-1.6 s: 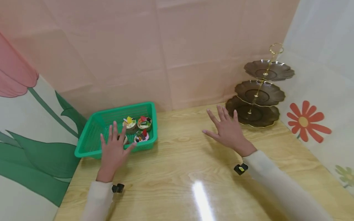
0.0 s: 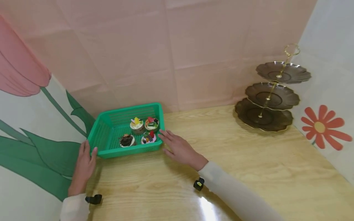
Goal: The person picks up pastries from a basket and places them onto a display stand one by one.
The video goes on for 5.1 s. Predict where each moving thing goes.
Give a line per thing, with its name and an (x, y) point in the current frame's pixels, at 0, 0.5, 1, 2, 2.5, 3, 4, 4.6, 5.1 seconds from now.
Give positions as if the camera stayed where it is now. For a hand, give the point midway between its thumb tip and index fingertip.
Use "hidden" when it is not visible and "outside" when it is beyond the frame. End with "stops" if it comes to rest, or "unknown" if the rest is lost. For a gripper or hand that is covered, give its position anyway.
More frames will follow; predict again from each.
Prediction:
green plastic basket: (128, 130) (132, 131) (140, 132) (166, 131) (179, 130) stops
cream cupcake with red and green fruit: (152, 124) (156, 125) (164, 126) (189, 125) (201, 125) stops
pink frosted cupcake with berries: (149, 139) (153, 139) (161, 141) (188, 141) (201, 141) stops
left hand: (97, 144) (102, 145) (111, 146) (138, 146) (153, 146) (153, 146) (150, 140) (152, 134) unknown
right hand: (167, 142) (172, 142) (181, 145) (211, 144) (227, 144) (226, 144) (227, 144) (226, 136) (213, 122)

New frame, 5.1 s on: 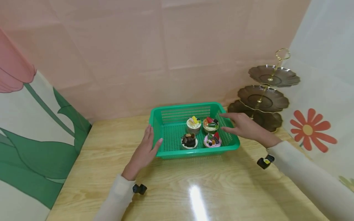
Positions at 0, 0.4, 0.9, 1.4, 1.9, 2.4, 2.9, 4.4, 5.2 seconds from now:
right hand: (227, 122) (218, 122) (214, 123) (215, 125) (217, 125) (217, 127) (217, 126) (214, 125) (214, 123)

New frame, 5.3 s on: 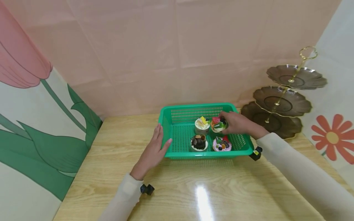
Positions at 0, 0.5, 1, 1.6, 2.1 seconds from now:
cream cupcake with red and green fruit: (219, 125) (225, 121) (234, 117) (255, 101) (270, 90)
right hand: (226, 125) (231, 122) (242, 117) (265, 103) (281, 92)

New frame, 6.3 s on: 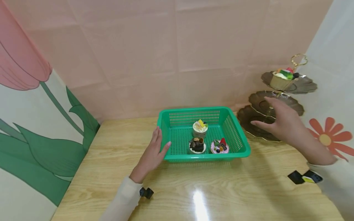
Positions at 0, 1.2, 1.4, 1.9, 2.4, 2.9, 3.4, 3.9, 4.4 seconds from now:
pink frosted cupcake with berries: (220, 147) (220, 147) (220, 147) (218, 146) (218, 146) (218, 146) (216, 143) (217, 137) (224, 130)
right hand: (266, 111) (229, 140) (227, 143) (225, 147) (225, 145) (225, 146) (223, 144) (223, 137) (230, 130)

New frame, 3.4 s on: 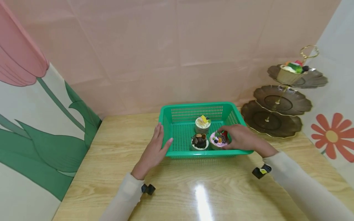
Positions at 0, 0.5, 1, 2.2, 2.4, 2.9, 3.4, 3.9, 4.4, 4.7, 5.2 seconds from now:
pink frosted cupcake with berries: (219, 140) (220, 134) (228, 127) (281, 107) (290, 103) (315, 90) (331, 79) (333, 70) (328, 68) (324, 70) (319, 71)
right hand: (226, 141) (227, 134) (234, 127) (288, 107) (298, 104) (323, 90) (342, 77) (344, 67) (339, 66) (333, 70) (330, 73)

